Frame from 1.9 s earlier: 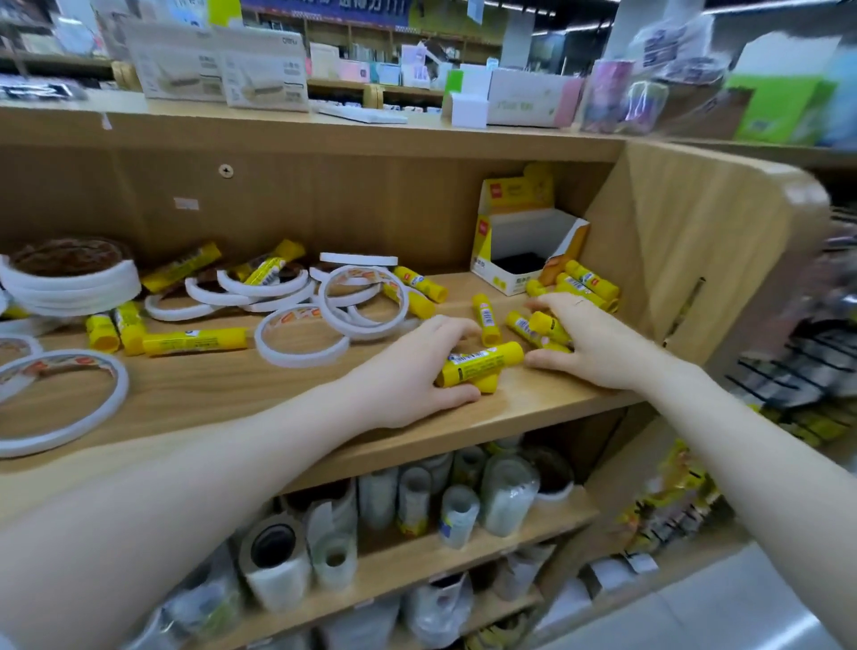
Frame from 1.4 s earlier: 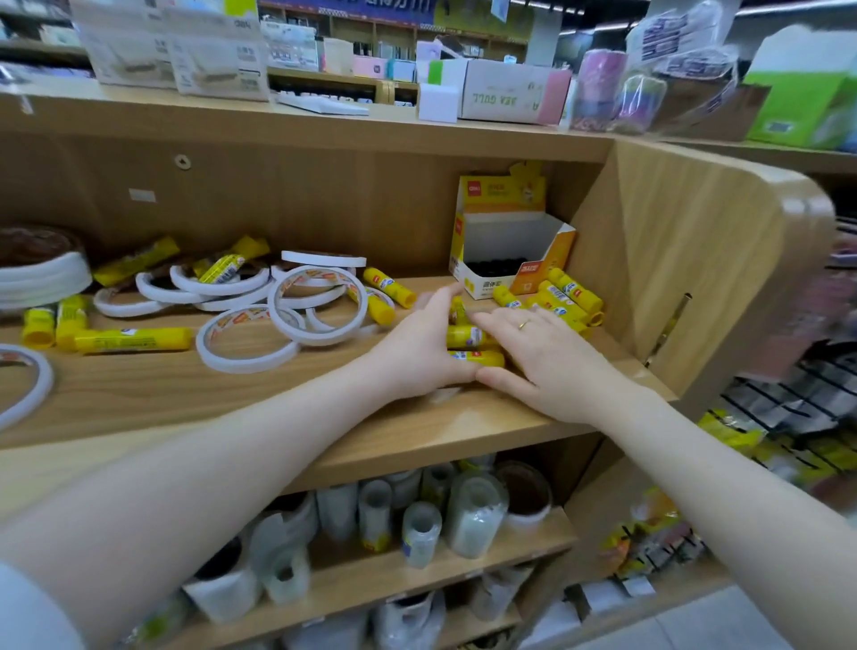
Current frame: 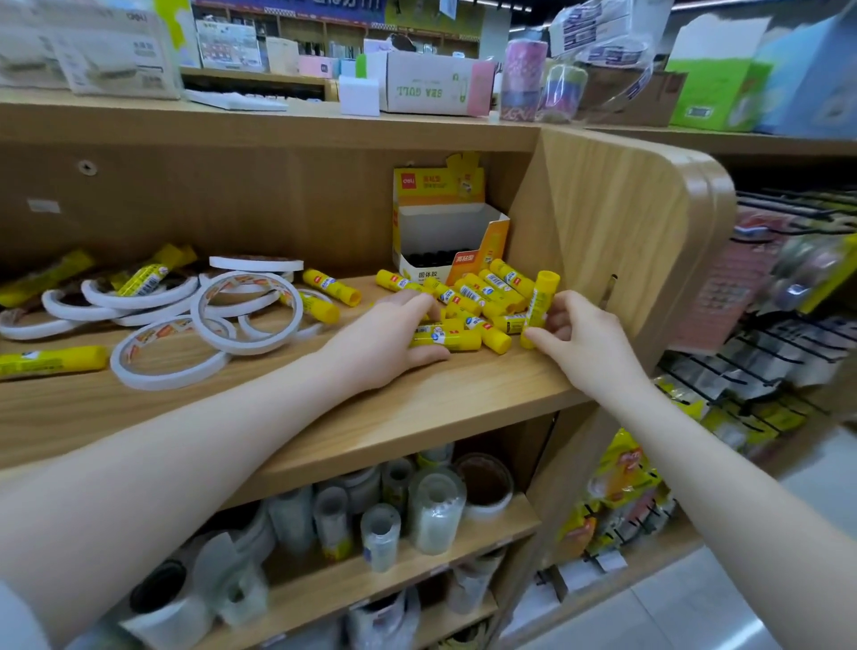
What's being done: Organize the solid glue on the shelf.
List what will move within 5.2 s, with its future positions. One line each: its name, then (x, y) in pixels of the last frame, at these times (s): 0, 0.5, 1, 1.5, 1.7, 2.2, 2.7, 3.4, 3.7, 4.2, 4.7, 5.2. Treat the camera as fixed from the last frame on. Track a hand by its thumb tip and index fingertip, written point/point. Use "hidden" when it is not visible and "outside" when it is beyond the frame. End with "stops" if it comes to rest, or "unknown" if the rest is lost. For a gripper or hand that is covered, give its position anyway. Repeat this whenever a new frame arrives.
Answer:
yellow glue stick: (540, 308) (530, 304) (521, 288) (512, 322) (509, 319) (504, 320) stops
left hand: (453, 350)/(438, 317) (434, 361)/(432, 308) (453, 351)/(443, 328) (452, 345)/(439, 323) (452, 345)/(439, 318) (367, 330)/(362, 303) outside outside outside outside outside outside
right hand: (523, 331)/(536, 312) (520, 319)/(545, 284) (542, 300)/(521, 283) (499, 333)/(520, 337) (493, 343)/(505, 326) (434, 294)/(451, 274) (30, 408)/(41, 363) outside outside (1, 334)/(4, 296) outside outside

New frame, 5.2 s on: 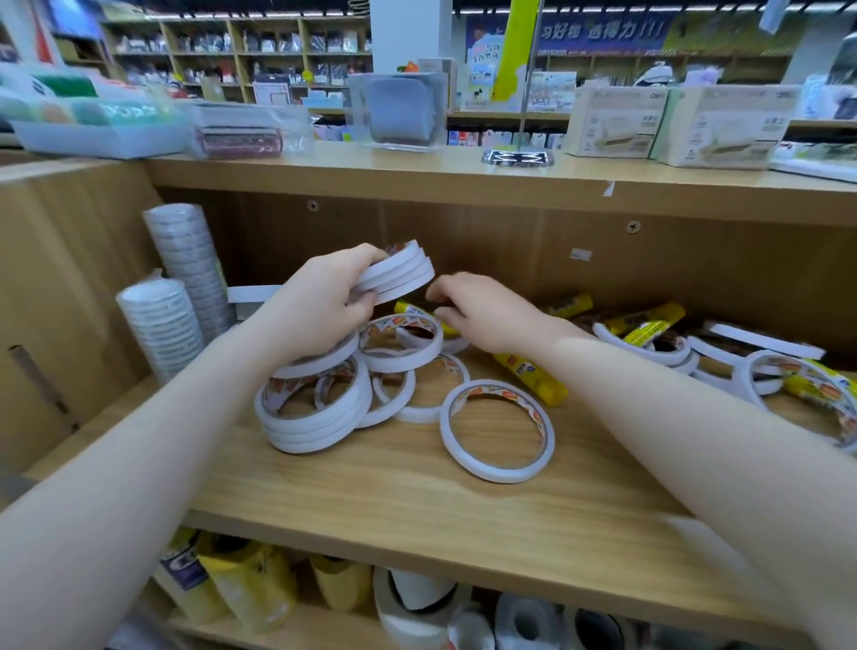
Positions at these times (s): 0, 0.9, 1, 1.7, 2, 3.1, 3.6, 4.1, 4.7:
yellow glue stick: (532, 377) (532, 377) (532, 377) (608, 449) (628, 429) hidden hidden hidden hidden
bunch of yellow glue sticks: (435, 322) (516, 327) (505, 344) (664, 363) (818, 363) hidden hidden hidden hidden
stack of white tape rolls: (395, 272) (446, 293) (460, 303) (442, 310) stops
left hand: (378, 288)/(394, 260) (426, 298)/(444, 268) (440, 307)/(460, 287) (597, 421)/(613, 394) (636, 439)/(622, 422) outside outside outside outside
right hand: (434, 307)/(429, 302) (508, 355)/(536, 344) (491, 370)/(526, 354) (655, 404)/(688, 378) (796, 411)/(836, 392) outside outside outside outside

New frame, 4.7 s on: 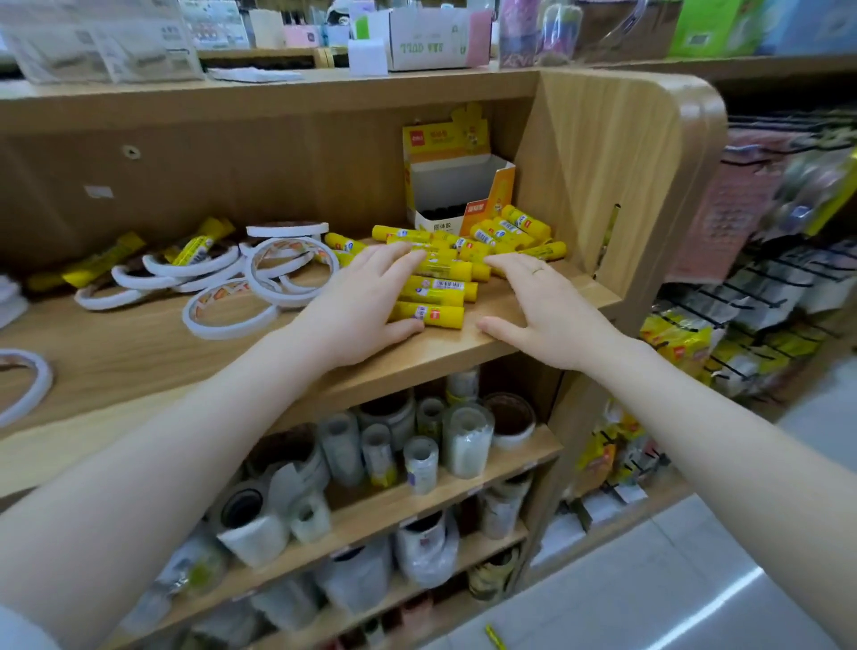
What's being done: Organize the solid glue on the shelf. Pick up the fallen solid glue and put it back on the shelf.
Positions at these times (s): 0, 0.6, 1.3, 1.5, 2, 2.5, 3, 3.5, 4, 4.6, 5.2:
yellow glue stick: (494, 637) (494, 637) (494, 637) (494, 637) (494, 637) (494, 637) (494, 637) (494, 637) (487, 642) (602, 593) (600, 303)
yellow glue stick: (428, 315) (418, 318) (430, 312) (441, 291) (426, 288) stops
left hand: (427, 317)/(425, 238) (410, 333)/(390, 264) (413, 319)/(406, 298) (428, 325)/(419, 315) (404, 322)/(408, 289) (396, 317)/(398, 281) (501, 533)/(503, 517) (494, 626)/(493, 620) (461, 635)/(463, 629) (539, 635)/(538, 620) (506, 376)/(511, 348)
right hand: (474, 318)/(482, 251) (434, 329)/(439, 266) (428, 315)/(428, 291) (427, 296)/(432, 264) (414, 291)/(419, 261) (435, 308)/(456, 246) (559, 546)/(564, 543) outside (498, 646)/(498, 640) (599, 601)/(603, 594) (607, 291)/(619, 233)

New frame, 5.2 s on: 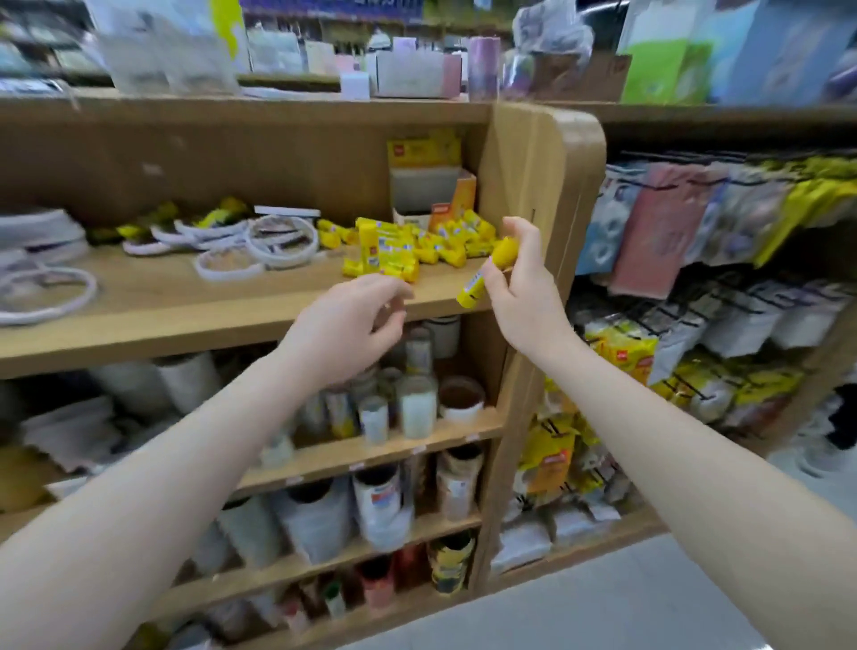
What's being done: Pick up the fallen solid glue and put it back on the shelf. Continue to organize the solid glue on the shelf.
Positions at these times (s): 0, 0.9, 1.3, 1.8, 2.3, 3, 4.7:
yellow glue stick: (487, 272) (438, 236) (435, 236) stops
yellow glue stick: (146, 218) (146, 218) (146, 218) (146, 218) (153, 217) (145, 199) (361, 194)
yellow glue stick: (217, 216) (217, 216) (217, 216) (217, 216) (217, 216) (202, 221) (388, 207)
white tape roll: (281, 240) (281, 240) (281, 240) (258, 232) (187, 224) (63, 204) (63, 204)
left hand: (401, 310)/(411, 294) (384, 286)/(364, 231) (360, 281)/(343, 226) (226, 260)/(215, 219) (130, 211)/(133, 218) (143, 210)/(126, 211) (361, 203)/(358, 188)
right hand: (487, 260)/(502, 220) (430, 248)/(446, 225) (414, 202)/(417, 179) (253, 248)/(261, 237) (212, 248)/(216, 252) (216, 213)/(216, 221) (386, 222)/(391, 202)

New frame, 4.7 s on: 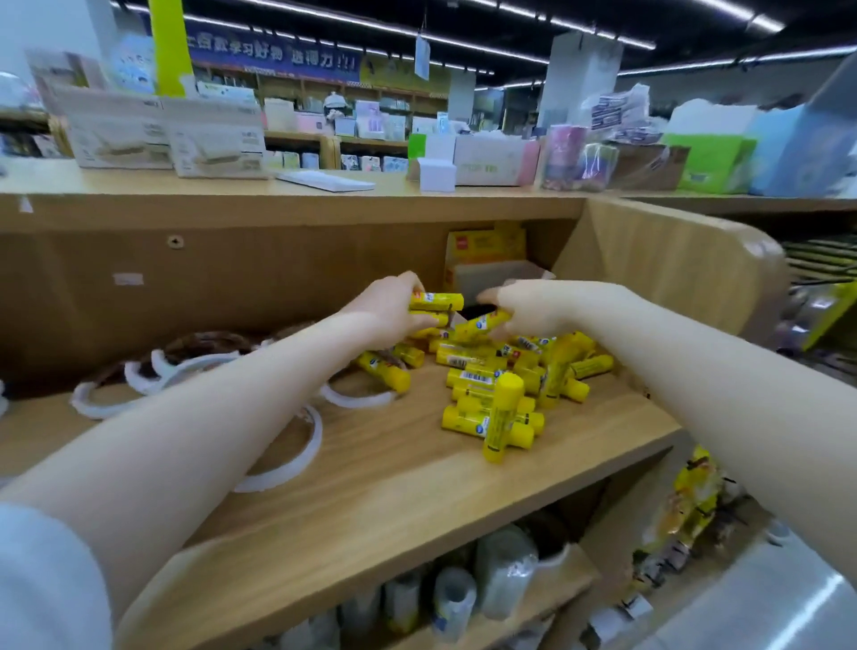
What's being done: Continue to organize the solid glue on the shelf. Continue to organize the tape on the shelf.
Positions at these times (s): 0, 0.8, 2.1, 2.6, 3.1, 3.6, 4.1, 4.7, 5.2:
bunch of white tape rolls: hidden (326, 351) (256, 340) (253, 353) stops
white tape roll: (11, 440) (11, 440) (11, 440) (15, 453) outside outside outside stops
left hand: (436, 316)/(423, 292) (326, 384)/(323, 343) (245, 358)/(251, 356) (127, 466)/(143, 424) outside outside outside outside outside
right hand: (480, 345)/(472, 312) (376, 295)/(363, 293) (269, 408)/(275, 411) (250, 362)/(260, 351) outside (4, 484)/(15, 451) outside outside outside

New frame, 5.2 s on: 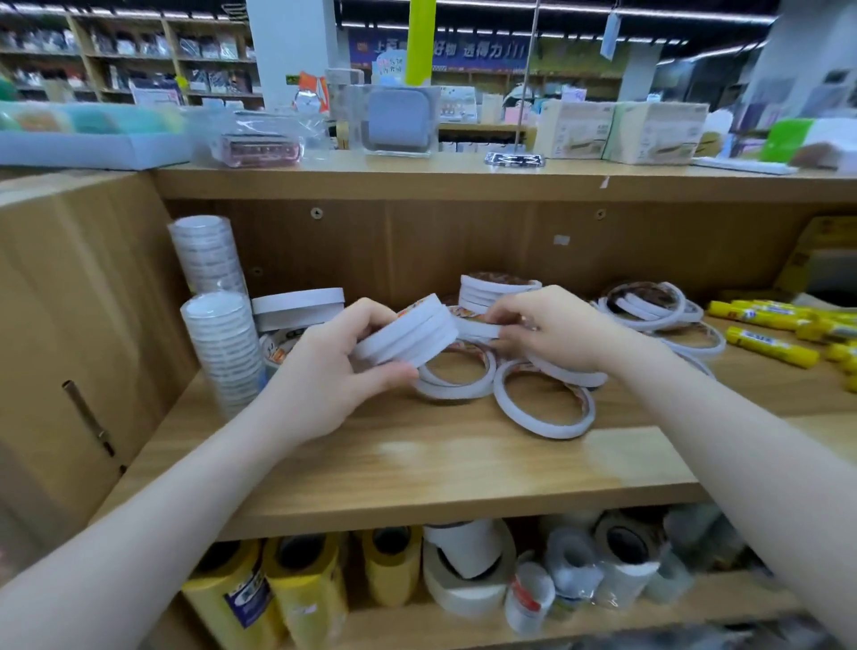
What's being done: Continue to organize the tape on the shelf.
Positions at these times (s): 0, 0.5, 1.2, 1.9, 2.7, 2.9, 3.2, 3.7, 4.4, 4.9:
stack of white tape rolls: (497, 292) (489, 296) (530, 267) (477, 285) (454, 278) (459, 284) (455, 281) (435, 257) (405, 262) (434, 268)
stack of white tape rolls: (407, 335) (422, 300) (451, 316) (457, 345) (455, 342) (451, 343) (448, 339) (427, 304) (405, 306) (432, 300)
white tape roll: (471, 323) (513, 331) (513, 331) (513, 331) (513, 331) (513, 331) (513, 331) (504, 316) (477, 313) (540, 286)
left hand: (421, 368)/(409, 336) (442, 318)/(434, 300) (475, 345)/(472, 310) (471, 371)/(476, 250) (481, 351)/(446, 327) (471, 365)/(463, 274) (438, 366)/(454, 271) (421, 327)/(428, 254) (396, 326)/(402, 266) (445, 313)/(446, 248)
right hand: (497, 328)/(483, 326) (496, 314)/(490, 294) (528, 284)/(524, 269) (479, 310)/(462, 256) (478, 306)/(455, 243) (476, 293)/(458, 266) (507, 265)/(487, 247) (513, 329)/(504, 329) (474, 324)/(466, 321) (543, 251)/(545, 278)

